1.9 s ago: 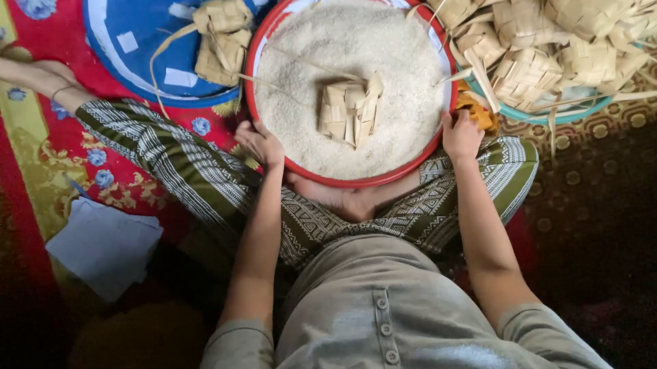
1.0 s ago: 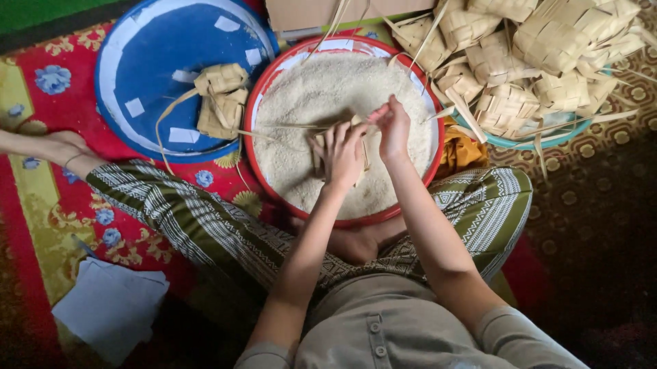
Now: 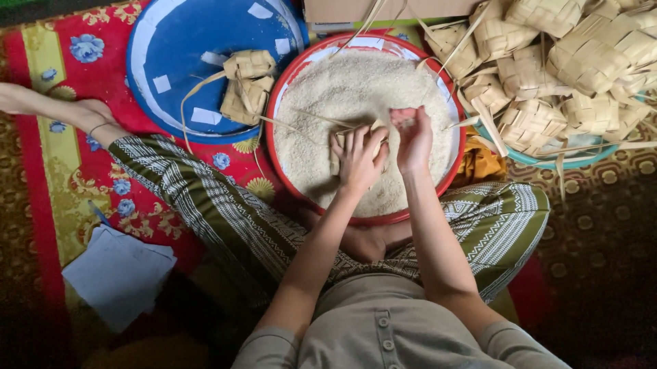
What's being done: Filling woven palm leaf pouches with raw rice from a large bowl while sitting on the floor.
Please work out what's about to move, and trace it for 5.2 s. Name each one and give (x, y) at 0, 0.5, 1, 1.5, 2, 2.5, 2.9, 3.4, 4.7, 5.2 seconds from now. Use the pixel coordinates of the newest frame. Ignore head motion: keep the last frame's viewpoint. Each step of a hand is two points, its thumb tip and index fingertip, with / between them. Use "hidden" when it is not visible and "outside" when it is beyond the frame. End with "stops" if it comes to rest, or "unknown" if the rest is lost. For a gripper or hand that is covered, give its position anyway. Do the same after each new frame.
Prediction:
left hand: (384, 144)/(386, 131) (379, 144)/(391, 135) (387, 147)/(387, 134) (377, 145)/(388, 134) (387, 146)/(386, 133) (386, 146)/(385, 132) (376, 129)/(376, 120) (365, 121)/(372, 114) (379, 139)/(365, 129) (349, 133)/(361, 114)
right hand: (423, 108)/(401, 109) (404, 127)/(403, 120) (411, 113)/(393, 116) (418, 129)/(414, 129) (418, 117)/(408, 114) (420, 128)/(415, 125) (387, 125)/(387, 108) (370, 172)/(383, 139) (383, 161)/(386, 160) (367, 168)/(374, 162)

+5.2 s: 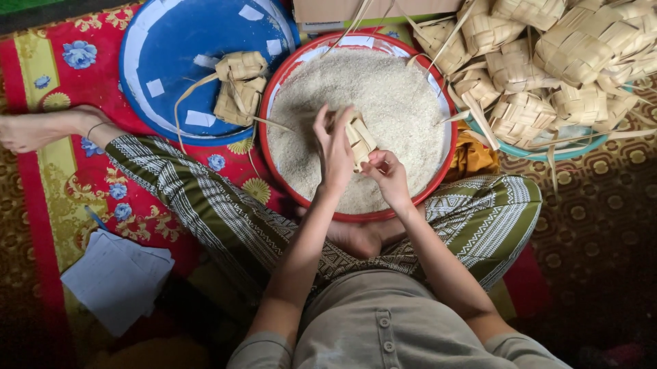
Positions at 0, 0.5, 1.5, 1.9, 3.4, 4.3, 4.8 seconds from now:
left hand: (342, 129)/(353, 109) (376, 142)/(362, 124) (367, 134)/(368, 122) (360, 135)/(372, 125) (379, 143)/(372, 128) (380, 146)/(374, 132) (380, 146)/(366, 128)
right hand: (361, 164)/(368, 157) (367, 167)/(375, 160) (364, 177)/(369, 170) (408, 134)/(410, 130) (415, 106)/(405, 110) (424, 111)/(412, 122) (401, 114)/(392, 110)

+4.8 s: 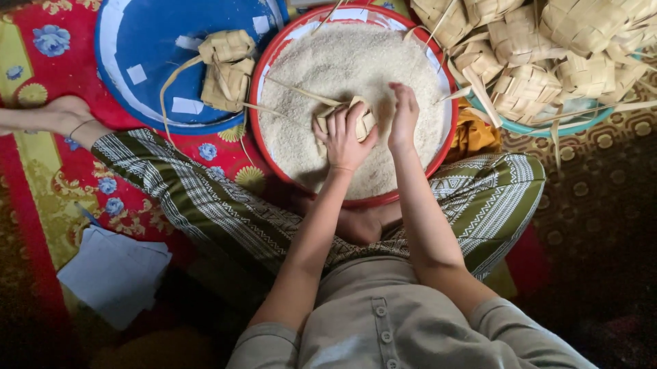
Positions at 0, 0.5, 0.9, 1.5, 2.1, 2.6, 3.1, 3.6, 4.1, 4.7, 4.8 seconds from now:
woven palm leaf pouch: (344, 124) (344, 122) (346, 121) (353, 108) (365, 89) (366, 92) (358, 83) (375, 74) (371, 63) (357, 84) (354, 85)
left hand: (378, 122)/(362, 103) (377, 122)/(362, 103) (367, 102)/(362, 96) (338, 89)/(345, 76) (330, 66)/(343, 57) (347, 100)/(342, 88) (364, 92)/(365, 56) (374, 70)/(355, 25) (362, 118)/(354, 96) (355, 118)/(346, 113) (357, 119)/(346, 111)
right hand: (398, 87)/(388, 82) (400, 87)/(389, 81) (377, 95)/(373, 77) (352, 133)/(366, 94) (376, 111)/(383, 93) (397, 96)/(397, 84) (395, 106)/(417, 79) (377, 90)/(393, 61) (367, 85)/(396, 61) (347, 106)/(385, 84) (345, 111)/(382, 86)

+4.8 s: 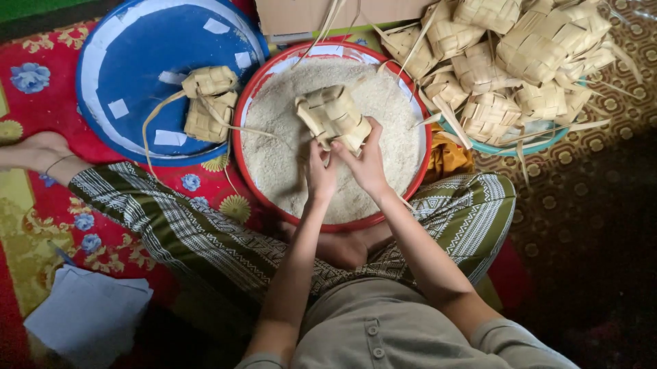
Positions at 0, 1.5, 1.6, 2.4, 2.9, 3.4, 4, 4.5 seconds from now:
woven palm leaf pouch: (333, 117) (373, 122) (378, 118) (421, 32) outside outside hidden hidden
woven palm leaf pouch: hidden hidden hidden outside outside (311, 67) (338, 66) (345, 98)
left hand: (337, 148)/(327, 141) outside outside outside outside (306, 79)/(295, 91) (339, 75)/(326, 74) (350, 108)/(344, 106)
right hand: (325, 143)/(359, 118) (382, 136)/(399, 138) (380, 140)/(400, 131) (454, 18)/(426, 38) outside outside (364, 73)/(368, 63) (363, 110)/(363, 93)

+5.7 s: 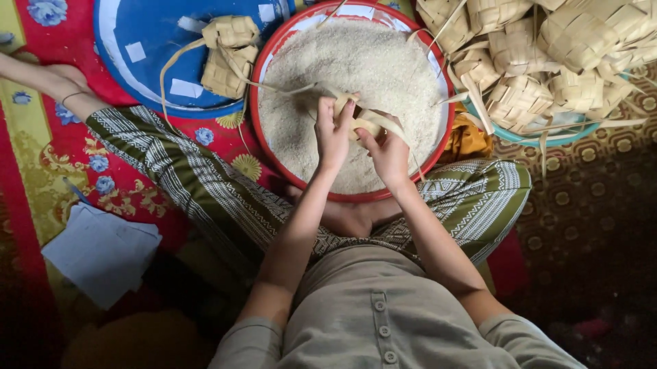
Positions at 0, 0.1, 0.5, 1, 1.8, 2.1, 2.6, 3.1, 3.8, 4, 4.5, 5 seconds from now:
woven palm leaf pouch: (356, 120) (356, 121) (356, 125) (359, 127) (353, 125) (345, 126) (340, 129) (343, 120) (340, 120) (342, 111) (322, 114) (319, 127)
left hand: (357, 100)/(348, 104) (353, 103)/(343, 108) (345, 108)/(308, 90) (372, 119)/(369, 101) (366, 118)/(359, 91) (372, 135)/(363, 99) (366, 131)/(348, 99) (370, 123)/(356, 92) (364, 116)/(363, 90) (363, 109)/(355, 83) (331, 107)/(326, 78) (314, 115)/(314, 98)
right hand: (359, 129)/(370, 119) (363, 129)/(375, 114) (361, 136)/(373, 117) (361, 137)/(370, 122) (357, 130)/(369, 116) (350, 153)/(358, 130) (366, 161)/(375, 143) (401, 147)/(420, 141) (366, 153)/(370, 152) (365, 142)/(370, 143) (334, 147)/(338, 153) (332, 154)/(340, 154)

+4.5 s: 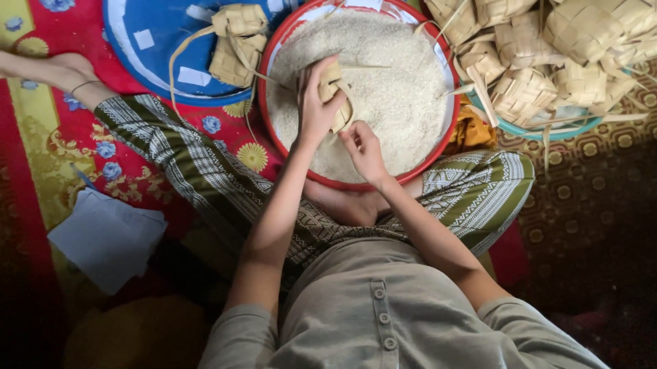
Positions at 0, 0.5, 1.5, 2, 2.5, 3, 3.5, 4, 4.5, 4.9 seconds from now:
woven palm leaf pouch: (331, 97) (326, 112) (331, 109) (320, 80) (291, 71) (311, 96) (317, 101) (322, 94) (338, 100) (338, 106)
left hand: (339, 90)/(336, 60) (322, 98)/(323, 81) (358, 123)/(337, 87) (328, 88)/(317, 62) (300, 78)/(285, 55) (330, 97)/(322, 80) (345, 110)/(333, 86) (345, 96)/(332, 76) (360, 93)/(354, 84) (354, 92)/(355, 87)
right hand: (341, 131)/(345, 138) (338, 140)/(346, 141) (341, 136)/(345, 132) (336, 127)/(338, 127) (330, 126)/(325, 118) (321, 138)/(318, 126) (330, 146)/(333, 138) (335, 141)/(342, 134) (341, 149)/(339, 122) (359, 153)/(356, 123)

